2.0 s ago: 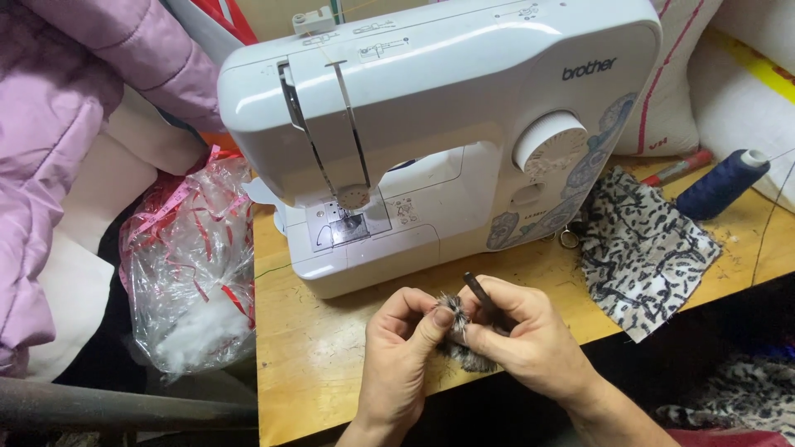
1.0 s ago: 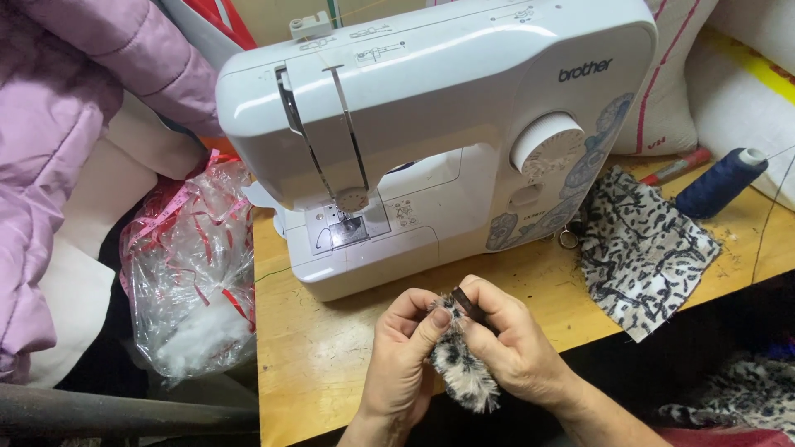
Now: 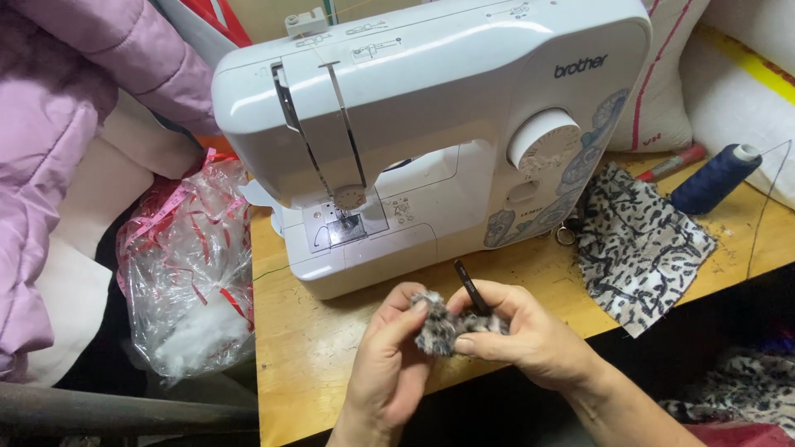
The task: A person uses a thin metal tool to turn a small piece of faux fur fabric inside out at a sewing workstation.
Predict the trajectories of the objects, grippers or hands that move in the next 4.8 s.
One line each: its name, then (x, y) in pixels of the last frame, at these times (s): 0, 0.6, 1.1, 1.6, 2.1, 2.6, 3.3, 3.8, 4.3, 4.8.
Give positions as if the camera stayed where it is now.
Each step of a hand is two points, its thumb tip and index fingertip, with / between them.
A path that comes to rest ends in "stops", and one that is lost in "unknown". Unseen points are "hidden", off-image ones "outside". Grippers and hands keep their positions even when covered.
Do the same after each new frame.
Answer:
small leopard-print faux fur piece: (447, 327) (447, 304) (458, 310) (449, 306) (459, 319) (453, 326) (456, 336) (417, 311) (425, 314) (419, 308)
thin black metal tweezers: (473, 293) (504, 278) (497, 279) (491, 290) (498, 295) (486, 310) (471, 299) (513, 307) (503, 318) (505, 322)
left hand: (425, 305)/(424, 296) (437, 308)/(427, 304) (460, 323)/(449, 315) (437, 311)/(431, 305) (446, 325)/(444, 313) (453, 332)/(452, 326) (458, 339)/(448, 320) (434, 326)/(418, 295) (444, 329)/(438, 311) (439, 333)/(429, 299)
right hand: (454, 344)/(450, 319) (473, 307)/(477, 290) (463, 303)/(470, 293) (459, 312)/(460, 295) (471, 335)/(466, 308) (462, 338)/(449, 323) (469, 334)/(459, 331) (527, 321)/(499, 301) (524, 329)/(500, 313) (528, 332)/(519, 329)

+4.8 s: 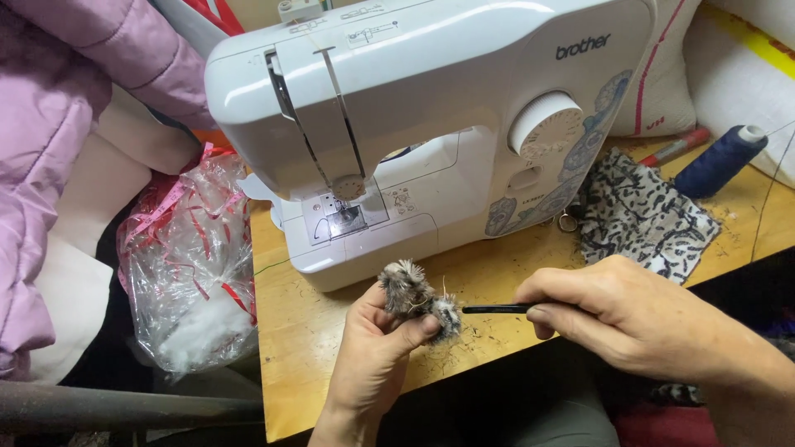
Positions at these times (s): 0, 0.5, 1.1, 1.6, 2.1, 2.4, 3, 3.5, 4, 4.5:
small leopard-print faux fur piece: (417, 298) (427, 320) (430, 318) (451, 274) (444, 294) (450, 288) (438, 281) (426, 284) (431, 278) (466, 318)
thin black metal tweezers: (504, 309) (496, 315) (508, 284) (498, 274) (500, 288) (493, 279) (499, 280) (491, 264) (476, 304) (473, 311)
left hand: (438, 322)/(427, 289) (451, 328)/(438, 312) (458, 330)/(431, 301) (430, 307)/(400, 281) (448, 310)/(448, 316) (455, 315)/(452, 318) (454, 305)/(452, 292) (438, 299)/(436, 278) (439, 294)/(442, 280) (450, 327)/(452, 311)
right hand: (528, 318)/(519, 317) (512, 324)/(508, 318) (471, 316)/(477, 325) (476, 299)/(479, 300) (474, 314)/(479, 321) (470, 306)/(472, 311) (467, 298)/(471, 303) (496, 281)/(464, 265) (506, 324)/(483, 293) (481, 320)/(451, 281)

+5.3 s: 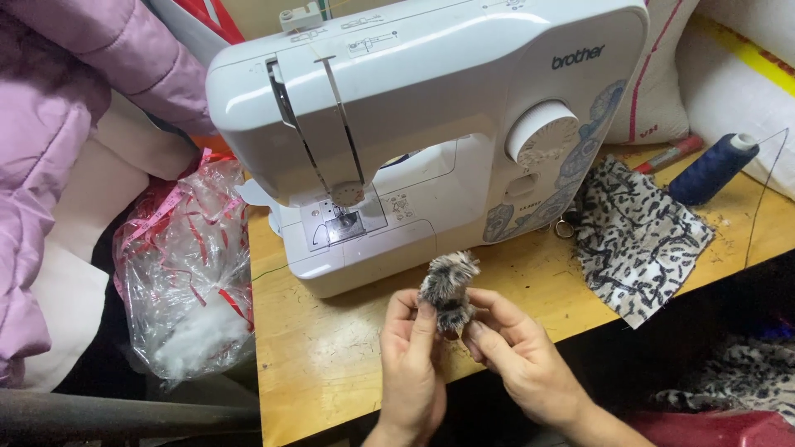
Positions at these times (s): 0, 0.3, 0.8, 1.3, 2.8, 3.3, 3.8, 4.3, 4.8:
small leopard-print faux fur piece: (448, 289) (432, 296) (431, 289) (446, 297) (441, 300) (440, 280) (438, 284) (428, 280) (427, 282)
thin black metal tweezers: (470, 328) (472, 324) (467, 328) (476, 326) (463, 343) (456, 338) (462, 334) (459, 330) (454, 330)
left hand: (428, 302)/(434, 303) (426, 293)/(429, 285) (437, 297)/(428, 288) (442, 301)/(437, 294) (445, 301)/(436, 311) (438, 297)/(426, 279) (414, 287)/(415, 285) (414, 279)/(410, 277) (422, 284)/(418, 286)
right hand: (471, 332)/(455, 296) (476, 332)/(452, 302) (471, 341)/(452, 296) (472, 336)/(462, 339) (468, 345)/(493, 369) (467, 341)/(447, 349) (469, 336)/(458, 357) (470, 347)/(453, 358) (460, 337)/(448, 353)

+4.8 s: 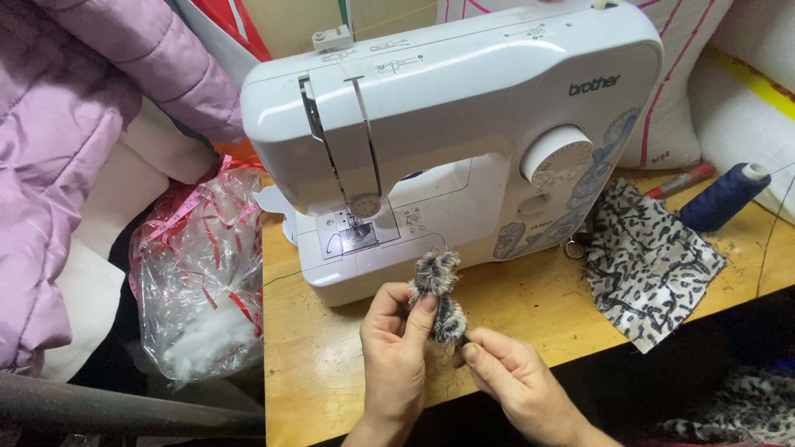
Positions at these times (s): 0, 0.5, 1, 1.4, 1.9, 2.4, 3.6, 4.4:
small leopard-print faux fur piece: (439, 294) (435, 295) (460, 310) (457, 320) (431, 309) (436, 305) (405, 294) (453, 335)
thin black metal tweezers: (462, 344) (471, 340) (468, 343) (466, 345) (463, 348) (464, 345) (462, 341) (485, 305)
left hand: (433, 297)/(429, 298) (421, 292)/(422, 300) (457, 318)/(453, 334) (447, 300)/(443, 310) (413, 295)/(415, 292) (415, 305)/(422, 296) (398, 299)/(394, 297) (456, 322)/(441, 308)
right hand: (469, 351)/(456, 367) (480, 356)/(471, 376) (472, 350)/(456, 360) (474, 358)/(453, 356) (469, 354)/(455, 372) (469, 359)/(454, 355) (475, 351)/(477, 362) (456, 326)/(450, 331)

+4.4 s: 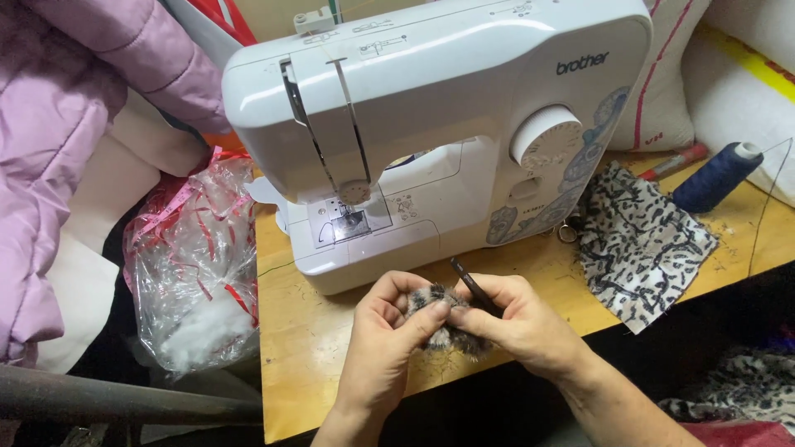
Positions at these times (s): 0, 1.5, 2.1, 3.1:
small leopard-print faux fur piece: (443, 319) (457, 313) (430, 305) (444, 313)
thin black metal tweezers: (476, 289) (488, 270) (474, 287) (500, 276)
left hand: (446, 307)/(431, 293) (445, 306)/(430, 296) (415, 313)/(400, 309) (429, 318)/(418, 310)
right hand: (447, 311)/(441, 316) (458, 287)/(459, 285) (444, 328)/(441, 303) (473, 306)/(462, 284)

